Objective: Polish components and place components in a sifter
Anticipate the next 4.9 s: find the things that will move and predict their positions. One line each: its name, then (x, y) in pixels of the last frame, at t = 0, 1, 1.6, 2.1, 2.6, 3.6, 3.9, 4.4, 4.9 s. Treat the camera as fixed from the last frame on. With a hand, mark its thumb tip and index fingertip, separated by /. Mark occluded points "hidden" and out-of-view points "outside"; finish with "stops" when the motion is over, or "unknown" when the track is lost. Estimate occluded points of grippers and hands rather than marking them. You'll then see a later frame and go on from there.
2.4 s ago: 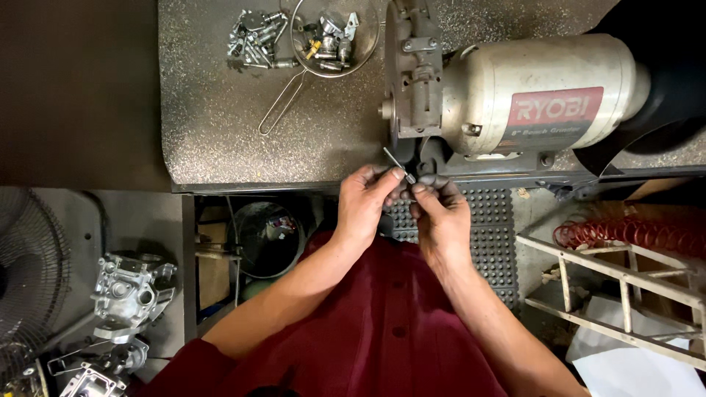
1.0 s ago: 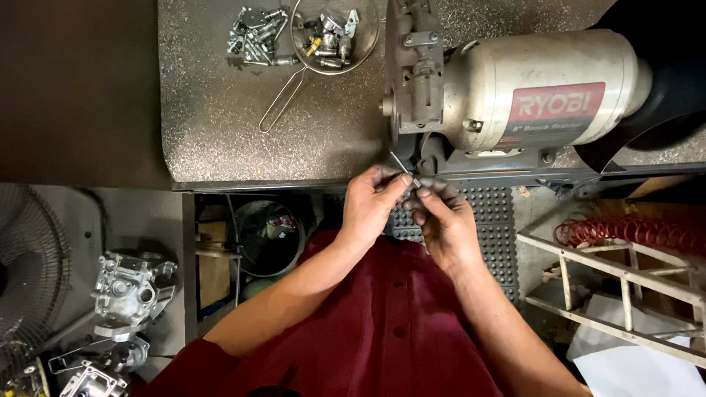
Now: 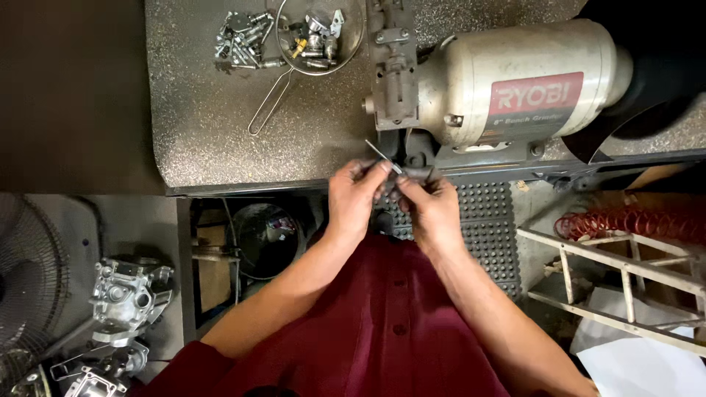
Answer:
thin metal rod with thick end: (385, 158) (380, 154) (383, 157) (393, 168) (393, 172) (383, 157) (375, 149) (388, 163) (388, 165)
left hand: (391, 166)/(389, 169) (386, 161)/(383, 167) (390, 165)/(386, 167) (397, 174)/(392, 175) (397, 181)/(394, 180) (387, 166)/(384, 171) (380, 155)/(376, 164) (392, 172)/(388, 175) (391, 173)/(389, 172)
right hand: (398, 177)/(401, 174) (395, 175)/(394, 176) (396, 177)/(397, 174) (402, 189)/(409, 189) (400, 195)/(404, 196) (390, 176)/(398, 175) (381, 167)/(388, 167) (394, 182)/(405, 179) (405, 183)/(403, 191)

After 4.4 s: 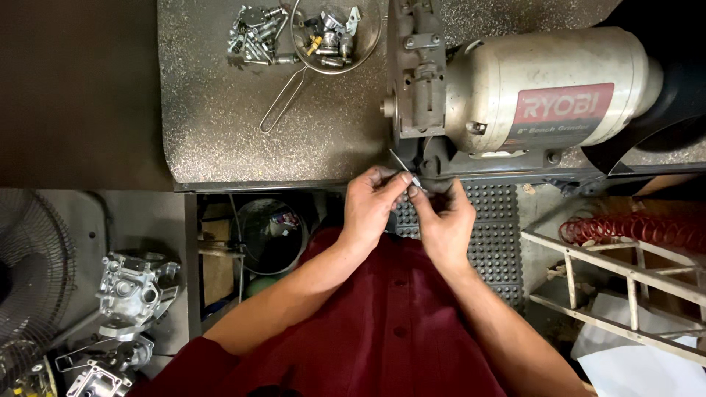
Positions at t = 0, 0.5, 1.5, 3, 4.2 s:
thin metal rod with thick end: (405, 168) (404, 170) (412, 181) (417, 200) (418, 198)
left hand: (409, 176)/(404, 179) (409, 178)/(406, 177) (417, 190)/(410, 185) (410, 203)/(409, 192) (391, 197)/(393, 183)
right hand: (411, 187)/(422, 185) (421, 188)/(419, 196) (413, 204)/(417, 205) (407, 202)/(412, 189) (417, 206)/(419, 189)

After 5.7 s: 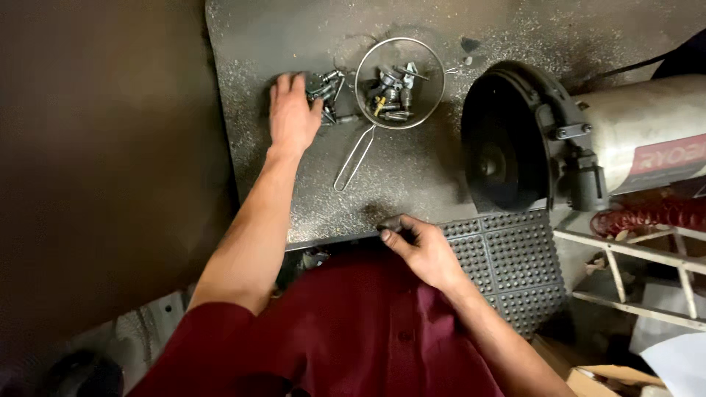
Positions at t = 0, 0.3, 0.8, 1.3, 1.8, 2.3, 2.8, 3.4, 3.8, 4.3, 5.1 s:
round metal cap with flange: hidden (292, 87) (383, 182) (451, 223) (521, 235) (526, 229) (520, 226) (518, 234) (521, 227) (516, 225) (512, 231)
left hand: (319, 103)/(303, 79) (319, 96)/(308, 91) (376, 180)/(380, 182) (441, 230)/(444, 226) (511, 236)/(504, 238) (513, 229)/(506, 229) (509, 232)/(503, 228) (514, 245)/(507, 241) (510, 235)/(502, 234) (503, 236)/(497, 233) (502, 244)/(497, 244)
right hand: (382, 232)/(385, 234) (380, 231)/(381, 229) (391, 202)/(400, 196) (455, 231)/(457, 222) (525, 240)/(528, 242) (531, 231)/(538, 238) (527, 230)/(530, 235) (528, 241)/(529, 243) (520, 237)/(522, 232) (524, 233)/(526, 234) (519, 238)/(516, 242)

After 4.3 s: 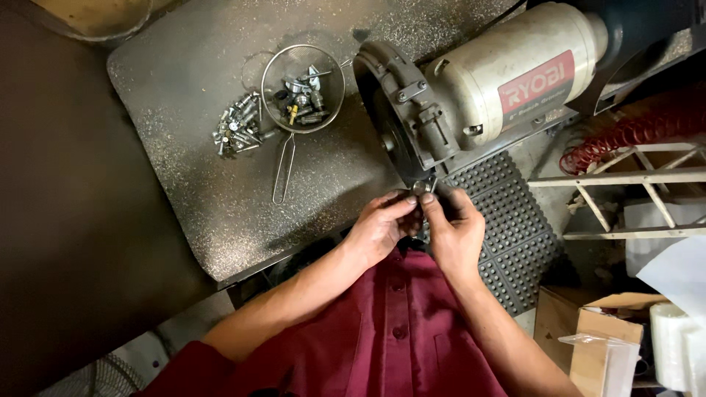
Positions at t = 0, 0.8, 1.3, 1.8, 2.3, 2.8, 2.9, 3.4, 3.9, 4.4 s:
left hand: (419, 201)/(416, 200) (415, 208)/(413, 210) (420, 204)/(416, 206) (418, 210)/(413, 212) (417, 206)/(410, 210) (427, 204)/(424, 212) (432, 209)/(429, 212) (426, 196)/(426, 200) (422, 204)/(421, 206) (423, 196)/(423, 192)
right hand: (424, 193)/(427, 193) (421, 199)/(421, 203) (418, 199)/(418, 195) (419, 200)/(418, 200) (419, 196)/(415, 201) (431, 196)/(430, 207) (440, 200)/(437, 211) (433, 199)/(438, 201) (429, 204)/(432, 213) (426, 201)/(434, 198)

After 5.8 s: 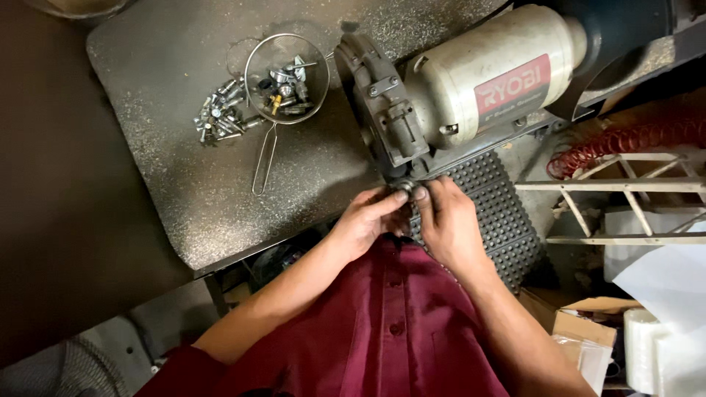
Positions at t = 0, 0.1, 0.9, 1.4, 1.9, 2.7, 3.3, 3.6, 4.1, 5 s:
right hand: (419, 190)/(424, 200) (420, 190)/(424, 199) (402, 184)/(411, 194) (405, 186)/(415, 198) (407, 186)/(420, 201) (410, 188)/(418, 200) (407, 182)/(417, 198) (406, 185)/(419, 198) (403, 191)/(416, 203) (407, 193)/(413, 189)

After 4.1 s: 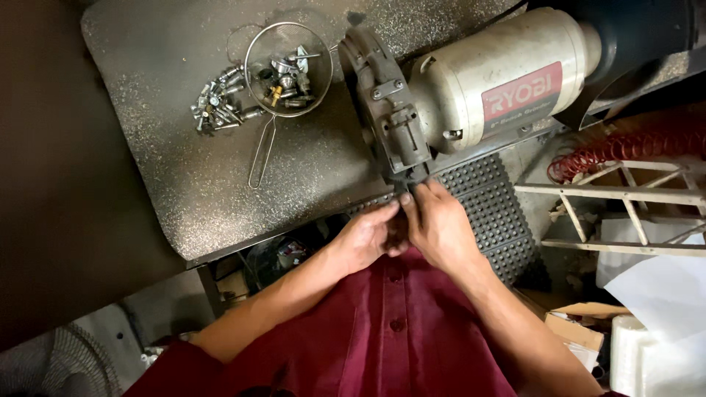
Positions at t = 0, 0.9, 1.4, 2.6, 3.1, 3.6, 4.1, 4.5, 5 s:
left hand: (399, 202)/(406, 213) (404, 193)/(405, 191) (403, 195)/(402, 191) (391, 198)/(392, 204) (395, 194)/(393, 193) (394, 188)/(391, 196) (394, 191)/(393, 200) (392, 192)/(393, 201) (389, 201)/(392, 208)

